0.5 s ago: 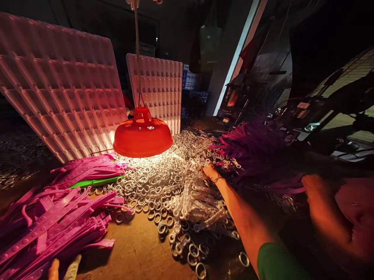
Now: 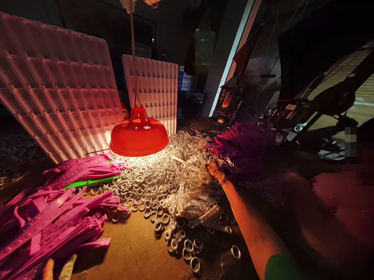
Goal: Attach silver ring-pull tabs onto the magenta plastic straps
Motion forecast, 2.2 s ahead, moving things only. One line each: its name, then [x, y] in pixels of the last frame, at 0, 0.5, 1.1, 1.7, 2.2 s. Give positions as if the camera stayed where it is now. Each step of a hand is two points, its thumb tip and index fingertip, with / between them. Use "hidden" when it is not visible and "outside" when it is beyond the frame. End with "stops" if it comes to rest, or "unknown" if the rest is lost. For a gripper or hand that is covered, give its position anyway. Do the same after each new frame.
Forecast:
bunch of clear strips with silver rings: hidden hidden [178, 211] [173, 210] [173, 199]

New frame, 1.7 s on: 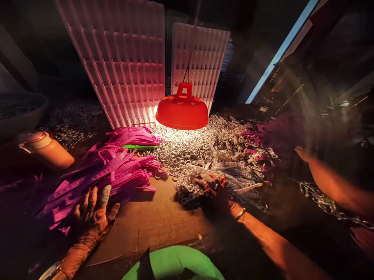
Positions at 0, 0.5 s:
bunch of clear strips with silver rings: [202, 184] [202, 175]
right hand: [202, 192]/[196, 181] [208, 178]/[201, 170]

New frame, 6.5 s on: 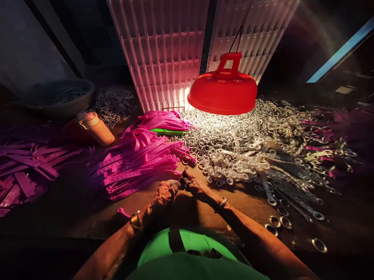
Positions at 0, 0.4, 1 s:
magenta plastic strap: [149, 204] [147, 209] [151, 230]
silver ring-pull tab: [183, 180] [181, 189] [189, 209]
right hand: [180, 179]/[180, 181] [182, 195]/[181, 193] [187, 222]/[189, 217]

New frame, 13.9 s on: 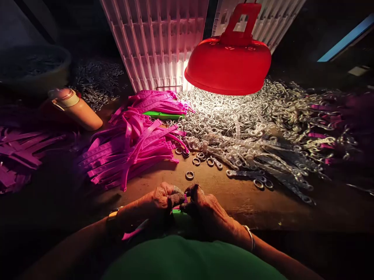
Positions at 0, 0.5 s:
magenta plastic strap: [158, 216] [147, 219]
right hand: [188, 206]/[185, 197] [186, 212]/[189, 209]

